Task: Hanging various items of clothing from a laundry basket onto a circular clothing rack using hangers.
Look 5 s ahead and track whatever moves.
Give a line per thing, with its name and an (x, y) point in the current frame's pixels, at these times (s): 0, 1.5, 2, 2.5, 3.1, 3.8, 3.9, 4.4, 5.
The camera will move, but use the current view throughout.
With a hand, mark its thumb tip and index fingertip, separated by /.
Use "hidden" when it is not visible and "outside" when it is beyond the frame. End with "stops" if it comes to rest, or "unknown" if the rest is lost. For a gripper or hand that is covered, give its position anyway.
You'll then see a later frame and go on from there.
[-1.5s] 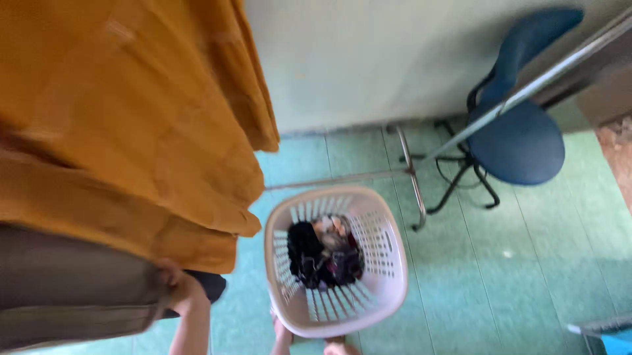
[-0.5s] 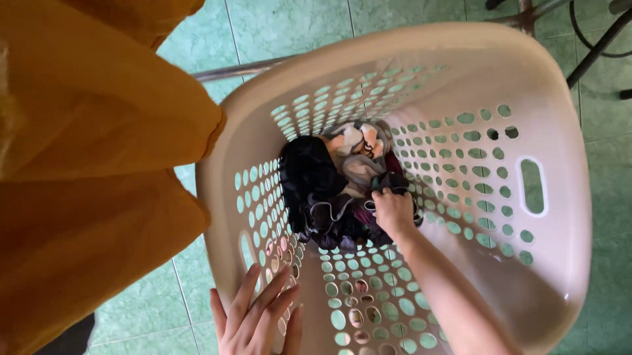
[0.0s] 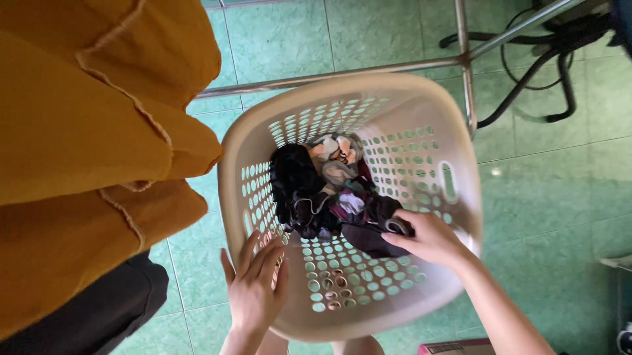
red and green camouflage tank top: (373, 223) (389, 312) hidden hidden hidden hidden hidden hidden hidden
left hand: (285, 262)/(281, 249) outside/(297, 316) unknown
right hand: (386, 243)/(393, 228) (487, 321)/(439, 286) unknown

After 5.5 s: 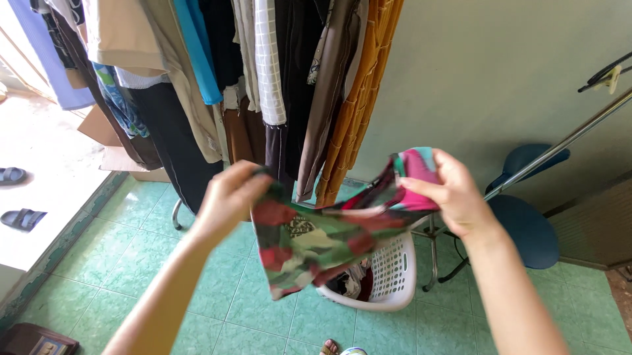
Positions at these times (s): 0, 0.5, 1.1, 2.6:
red and green camouflage tank top: (331, 237) (327, 231) (280, 263) outside
left hand: (264, 180)/(265, 177) (227, 185)/(220, 187) (262, 222)/(280, 235) outside
right hand: (404, 183)/(406, 159) (442, 166)/(434, 161) (286, 230)/(271, 224) (66, 327)/(84, 307)

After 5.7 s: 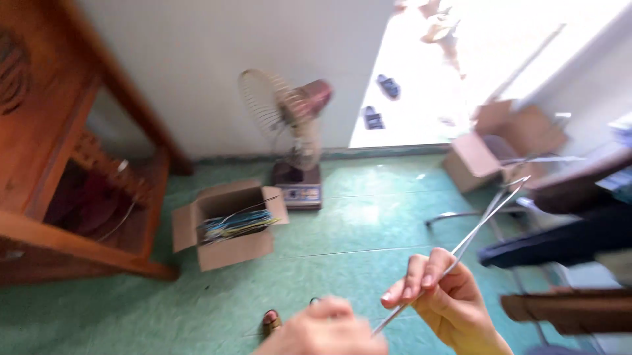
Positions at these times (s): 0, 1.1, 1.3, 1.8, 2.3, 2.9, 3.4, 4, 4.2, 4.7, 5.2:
white wire hanger: (454, 258) hidden outside hidden hidden hidden hidden hidden hidden hidden hidden
right hand: (437, 287)/(429, 284) outside outside unknown

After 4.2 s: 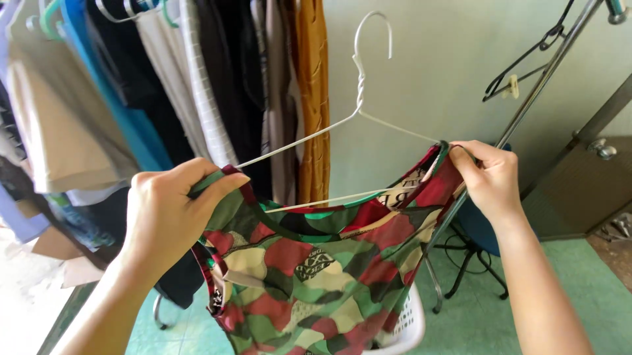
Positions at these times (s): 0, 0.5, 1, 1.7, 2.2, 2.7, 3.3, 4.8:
red and green camouflage tank top: (316, 276) (365, 167) (376, 103) (332, 72) (332, 61) (340, 75) (322, 137) (322, 137)
white wire hanger: (354, 148) (374, 62) (366, 1) outside outside outside hidden hidden
dark red and white dress: (373, 318) (373, 318) (373, 318) (373, 318) (373, 318) (373, 318) (373, 318) (371, 301)
left hand: (238, 178)/(220, 180) (297, 95)/(284, 109) (363, 48)/(362, 44) outside outside (339, 23)/(310, 1) (325, 226)/(321, 226) (332, 311)/(330, 311)
right hand: (455, 150)/(448, 145) (425, 84)/(432, 75) (353, 27)/(337, 29) outside outside (354, 5)/outside (369, 323)/(368, 322) (364, 303)/(366, 300)

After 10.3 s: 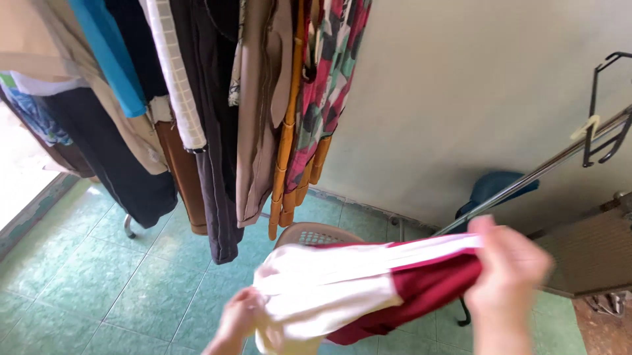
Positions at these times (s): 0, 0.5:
dark red and white dress: (370, 286) (340, 276)
left hand: (257, 292)/(260, 292) (166, 156)/(193, 149)
right hand: (482, 227)/(471, 231) (452, 262)/(450, 262)

